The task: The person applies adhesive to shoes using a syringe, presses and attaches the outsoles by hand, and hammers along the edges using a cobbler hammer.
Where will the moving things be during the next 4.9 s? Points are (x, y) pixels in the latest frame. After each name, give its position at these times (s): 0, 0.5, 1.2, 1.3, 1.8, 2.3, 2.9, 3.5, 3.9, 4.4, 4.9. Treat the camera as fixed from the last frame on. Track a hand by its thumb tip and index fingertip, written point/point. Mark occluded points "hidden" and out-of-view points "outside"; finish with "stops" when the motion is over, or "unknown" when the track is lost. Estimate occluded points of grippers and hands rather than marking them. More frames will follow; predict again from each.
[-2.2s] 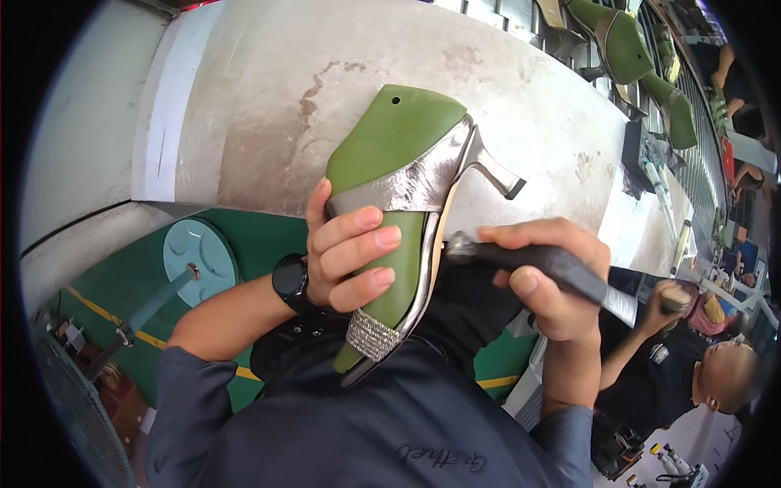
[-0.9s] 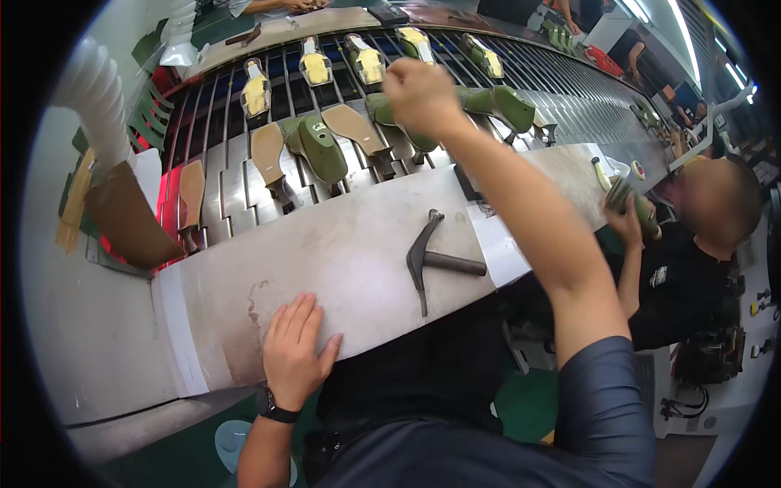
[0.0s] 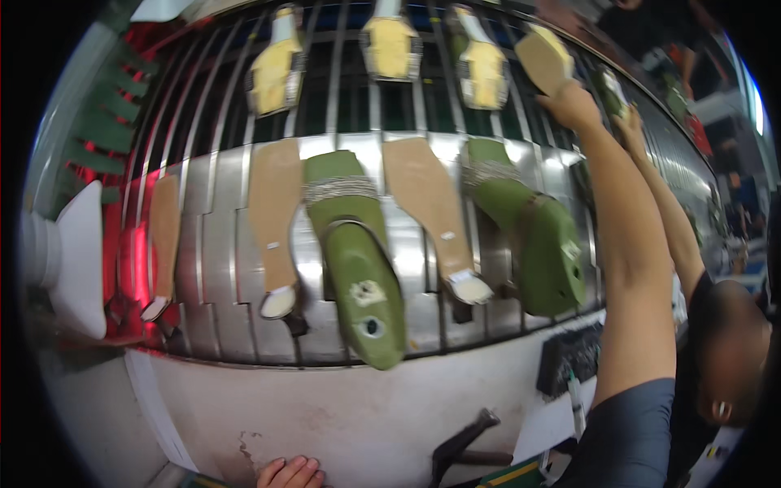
silver heeled sandal on green last: (555, 44) outside (245, 471) (236, 477) outside outside outside hidden hidden hidden hidden
tan outsole with heel: (541, 65) (562, 59) (368, 410) (354, 443) (353, 421) (407, 459) outside outside outside outside outside
left hand: (327, 485)/(320, 470) (326, 479)/(321, 469) outside/(221, 458) outside/(212, 467) outside/(180, 474) outside unknown
right hand: (540, 95)/(569, 87) (572, 97)/(612, 63) (365, 409)/(410, 374) (368, 463)/(389, 414) (342, 469)/(355, 461) outside/(413, 477) outside outside outside outside outside

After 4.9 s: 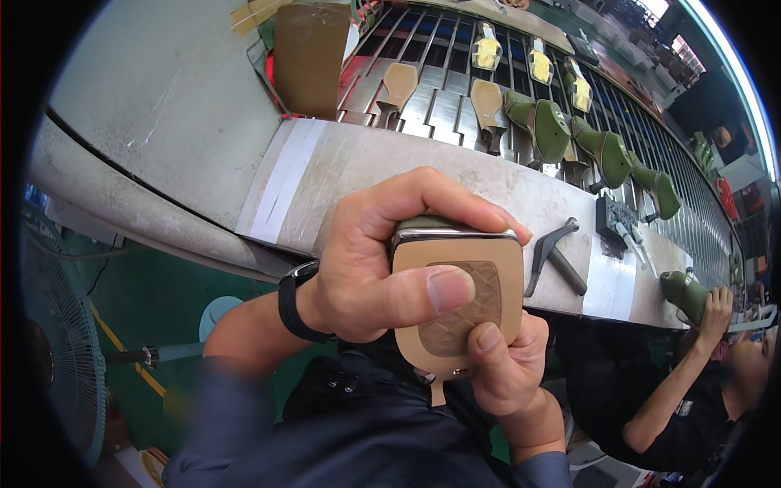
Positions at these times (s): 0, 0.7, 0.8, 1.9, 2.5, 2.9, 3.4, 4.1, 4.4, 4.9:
silver heeled sandal on green last: (449, 228) (463, 255) (458, 266) (450, 215) (386, 247) (376, 241) (371, 224) (405, 187) (386, 204) (378, 195)
tan outsole with heel: (456, 303) (515, 278) (517, 278) (511, 263) (374, 322) (332, 277) (322, 249) (382, 235) (348, 233) (385, 252)
left hand: (456, 289)/(492, 211) (476, 227)/(532, 181) (482, 208)/(535, 185) (491, 236)/(529, 158) (396, 257)/(363, 229) (348, 208)/(323, 182) (317, 154)/(302, 146) (398, 107)/(384, 106) (364, 115)/(352, 116) (431, 146)/(435, 128)
right hand: (472, 320)/(437, 327) (544, 284)/(488, 260) (546, 282)/(489, 259) (543, 258)/(487, 253) (363, 341)/(375, 332) (367, 308)/(378, 302) (374, 279)/(391, 287) (410, 265)/(414, 265) (384, 248)/(378, 263) (411, 231)/(466, 143)

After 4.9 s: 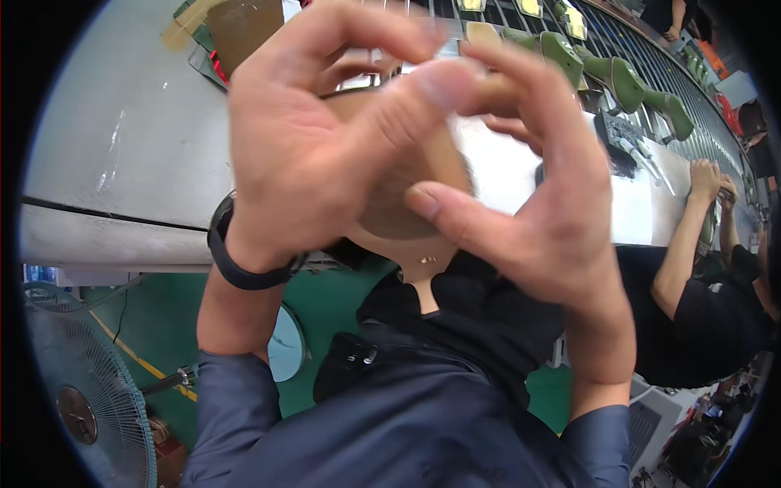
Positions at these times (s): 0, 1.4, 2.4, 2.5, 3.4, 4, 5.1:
silver heeled sandal on green last: (390, 134) (399, 167) (428, 172) (425, 172) (421, 177) (403, 172) (416, 181)
tan outsole with heel: (409, 201) (413, 208) (453, 184) (451, 184) (448, 187) (433, 190) (407, 219)
left hand: (446, 59)/(440, 48) (349, 89)/(434, 133) (440, 73)/(452, 92) (427, 63)/(448, 87) (422, 66)/(439, 89) (417, 103)/(411, 91) (406, 235)/(391, 183)
right hand: (435, 169)/(477, 61) (439, 179)/(424, 148) (435, 123)/(463, 148) (430, 127)/(463, 145) (424, 152)/(435, 132) (406, 154)/(418, 136) (441, 203)/(441, 151)

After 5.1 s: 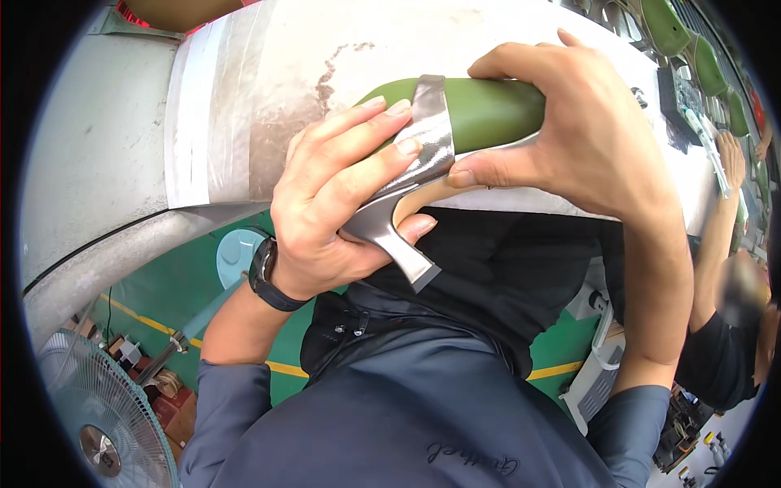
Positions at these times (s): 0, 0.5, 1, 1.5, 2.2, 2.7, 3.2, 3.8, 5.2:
cobbler hammer: (630, 109) (630, 109) (663, 176) (688, 100) (681, 115) (606, 203) (548, 236) hidden (633, 215)
silver heeled sandal on green last: (451, 128) (477, 112) (509, 98) (523, 92) (528, 94) (511, 94) (533, 92) (697, 129) (436, 127)
tan outsole with heel: (433, 192) (522, 141) (554, 103) (555, 108) (555, 104) (524, 132) (478, 205) (737, 154) (494, 131)
left hand: (429, 214)/(409, 134) (468, 258)/(438, 124) (536, 130)/(555, 11) (512, 136)/(555, 19) (510, 133)/(559, 11) (517, 79)/(523, 9) (555, 110)/(526, 43) unknown
right hand: (488, 167)/(492, 80) (587, 110)/(622, 59) (616, 136)/(616, 109) (642, 107)/(623, 76) (612, 124)/(617, 86) (543, 186)/(573, 142) (503, 229)/(516, 181) unknown

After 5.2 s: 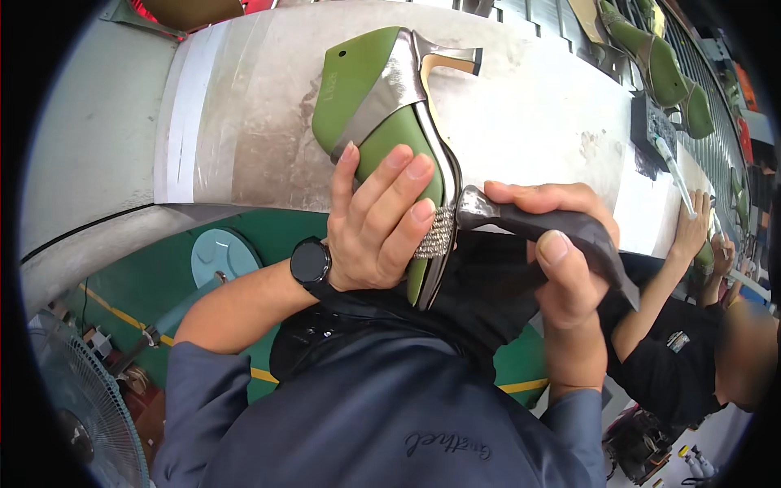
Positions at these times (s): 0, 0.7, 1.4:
cobbler hammer: (555, 229) (526, 317) (552, 230)
left hand: (437, 226)/(428, 194) (426, 215)/(431, 196) (426, 228)/(429, 207)
right hand: (540, 238)/(524, 194) (468, 328)/(484, 263) (515, 252)/(523, 198)

